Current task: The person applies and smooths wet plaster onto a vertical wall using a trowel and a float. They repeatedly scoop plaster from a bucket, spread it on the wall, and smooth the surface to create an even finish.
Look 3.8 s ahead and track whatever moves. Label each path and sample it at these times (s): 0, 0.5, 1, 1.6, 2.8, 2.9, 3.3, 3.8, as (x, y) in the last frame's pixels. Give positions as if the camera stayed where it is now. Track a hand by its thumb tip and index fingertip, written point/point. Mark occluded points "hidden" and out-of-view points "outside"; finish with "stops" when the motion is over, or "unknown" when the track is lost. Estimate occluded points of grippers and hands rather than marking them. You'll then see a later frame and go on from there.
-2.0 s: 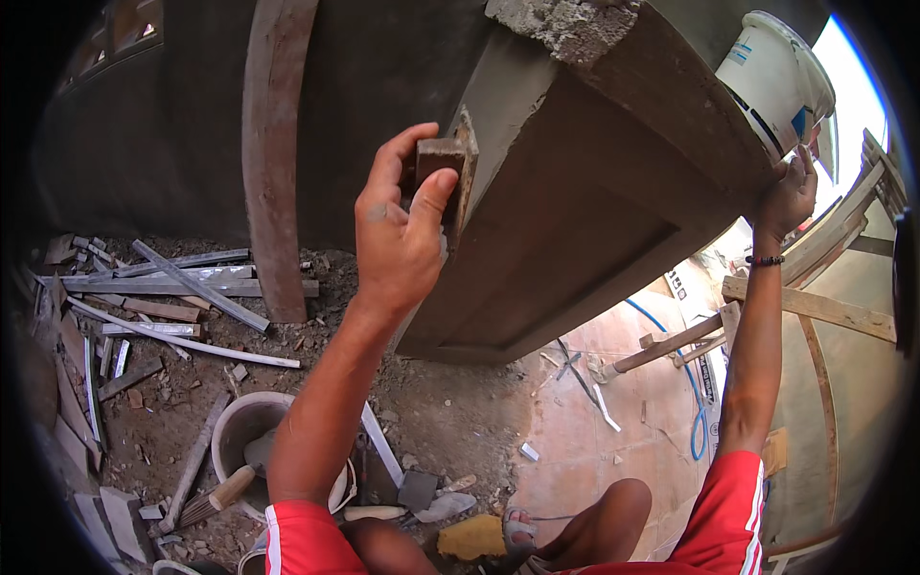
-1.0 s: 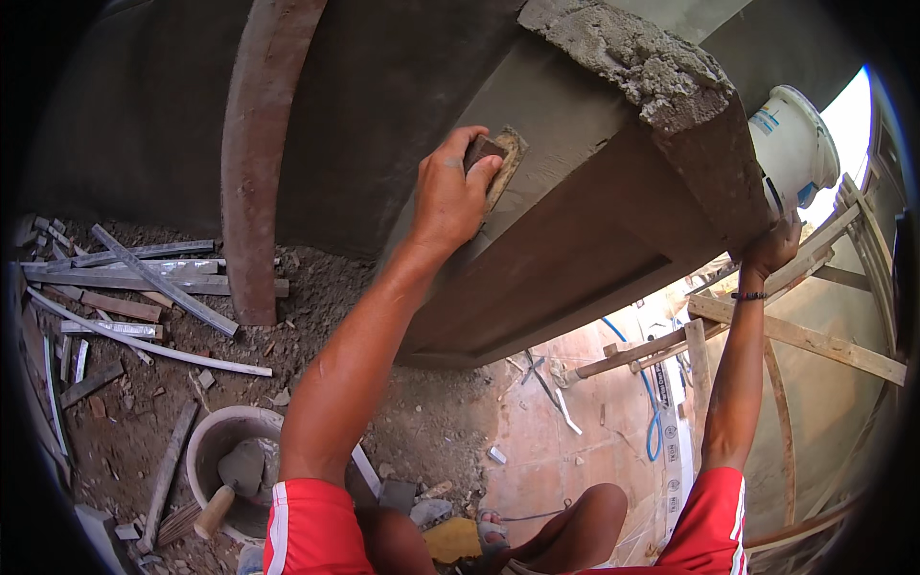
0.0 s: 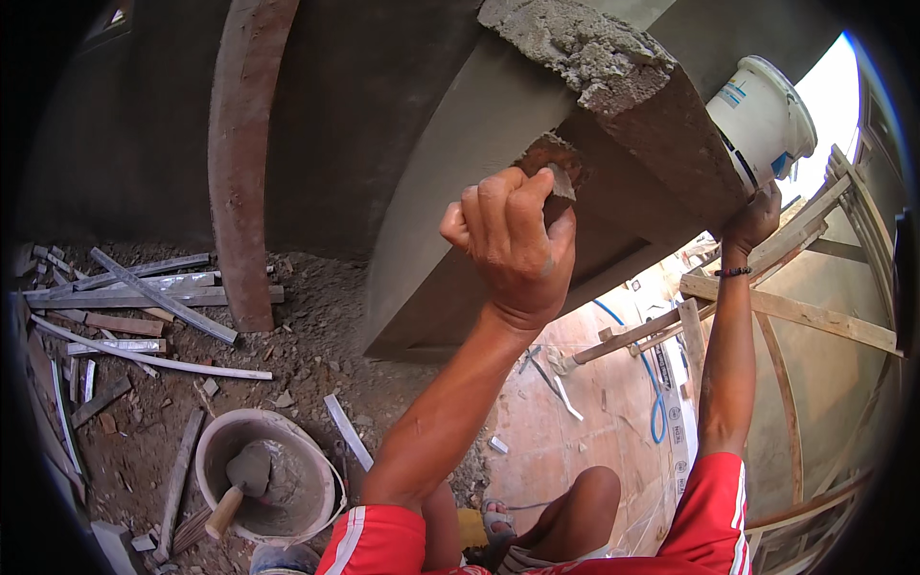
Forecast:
small wooden plastering float: (552, 172) (500, 253) (438, 324) (509, 163) (521, 152) (493, 126) (490, 110) (493, 255)
left hand: (554, 209)/(551, 175) (506, 274)/(495, 253) (442, 332)/(425, 314) (505, 162)/(494, 137) (520, 146)/(508, 118) (494, 118)/(480, 100) (492, 102)/(476, 83) (497, 262)/(480, 251)

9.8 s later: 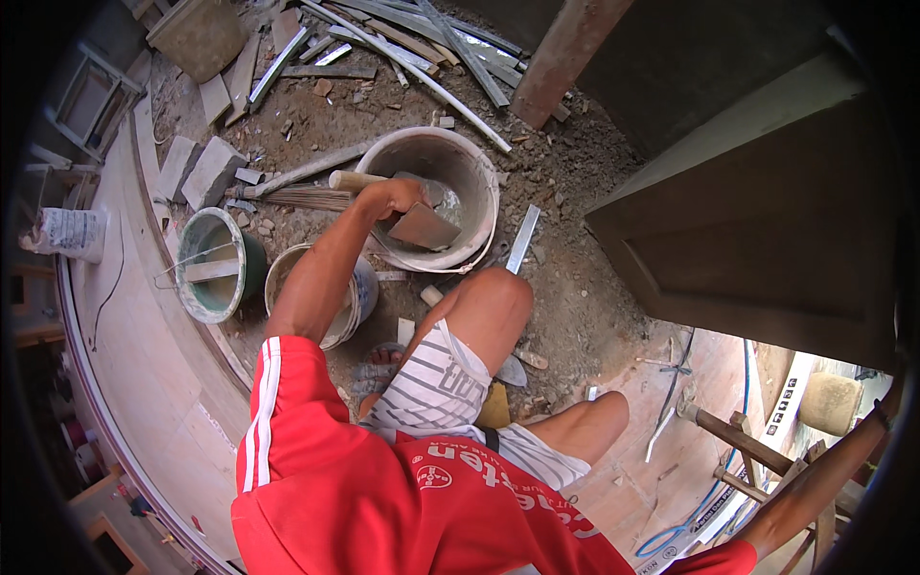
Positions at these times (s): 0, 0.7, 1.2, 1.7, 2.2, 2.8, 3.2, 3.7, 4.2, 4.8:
small wooden plastering float: (423, 226) (682, 155) (832, 129) (833, 167) (826, 173) (832, 94) (803, 81) (795, 93) (823, 98) (827, 150)
left hand: (425, 218)/(428, 218) (672, 157)/(676, 112) (817, 154)/(826, 120) (819, 192)/(833, 162) (809, 194)/(827, 165) (827, 82)/(823, 68) (801, 71)/(798, 59) (790, 82)/(789, 75) (816, 84)/(812, 73) (816, 180)/(822, 136)

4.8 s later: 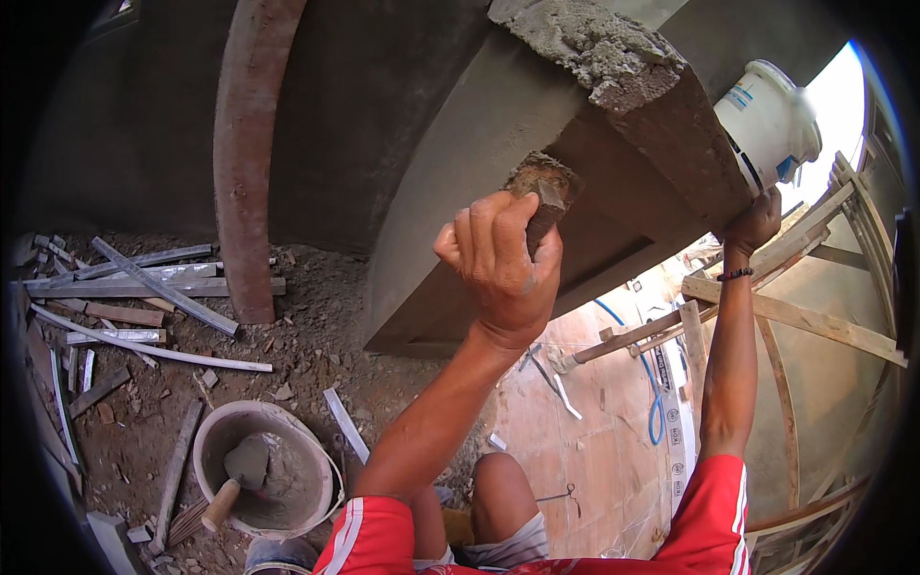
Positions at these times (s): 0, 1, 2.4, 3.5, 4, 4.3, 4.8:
small wooden plastering float: (542, 196) (527, 158) (519, 133) (514, 190) (535, 226) (545, 221) (541, 129)
left hand: (541, 227)/(532, 198) (533, 173)/(522, 160) (517, 126)/(500, 101) (518, 201)/(503, 188) (533, 242)/(529, 235) (537, 229)/(542, 212) (544, 157)/(538, 141)
right hand: (765, 193)/(762, 169) (760, 182)/(758, 163) (763, 182)/(763, 164) (755, 176)/(754, 158) (759, 181)/(759, 163) stops

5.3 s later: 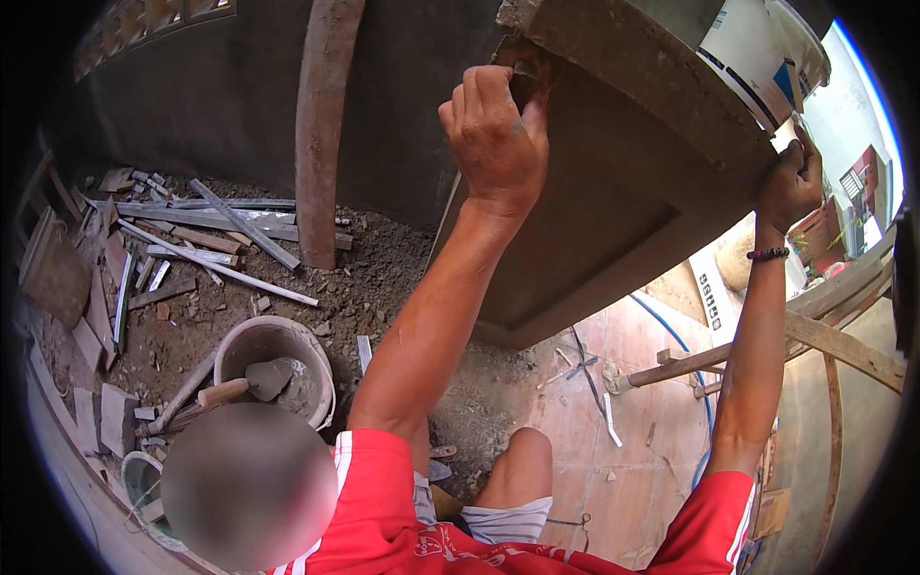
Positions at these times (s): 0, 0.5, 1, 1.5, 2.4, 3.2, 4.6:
small wooden plastering float: (520, 75) (449, 105) (504, 92) (490, 99) (510, 76) (527, 74) (523, 91)
left hand: (530, 101)/(512, 76) (443, 98)/(433, 83) (499, 84)/(489, 76) (486, 89)/(477, 85) (508, 71)/(495, 64) (522, 70)/(511, 54) (517, 85)/(503, 74)
right hand: (799, 145)/(796, 124) (802, 146)/(803, 129) (812, 164)/(811, 145) (821, 170)/(812, 156) stops

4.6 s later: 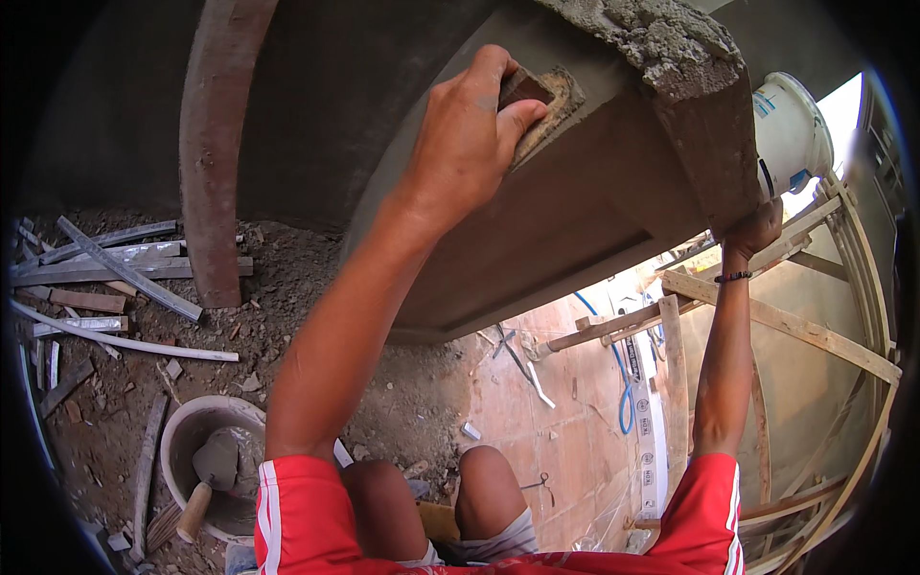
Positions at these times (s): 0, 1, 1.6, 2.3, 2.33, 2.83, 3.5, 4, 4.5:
small wooden plastering float: (540, 111) (505, 159) (498, 188) (550, 122) (539, 126) (561, 121) (530, 190) (511, 195) (481, 207)
left hand: (538, 103)/(511, 78) (512, 169)/(485, 152) (506, 196)/(484, 182) (549, 136)/(561, 99) (536, 149)/(547, 113) (564, 144)/(582, 106) (527, 211)/(546, 177) (511, 216)/(531, 186) (480, 224)/(499, 186)
right hand: (767, 204)/(757, 189) (759, 188)/(761, 171) (760, 188)/(761, 171) (760, 186)/(763, 172) (758, 185)/(761, 171) (772, 201)/(771, 186) unknown

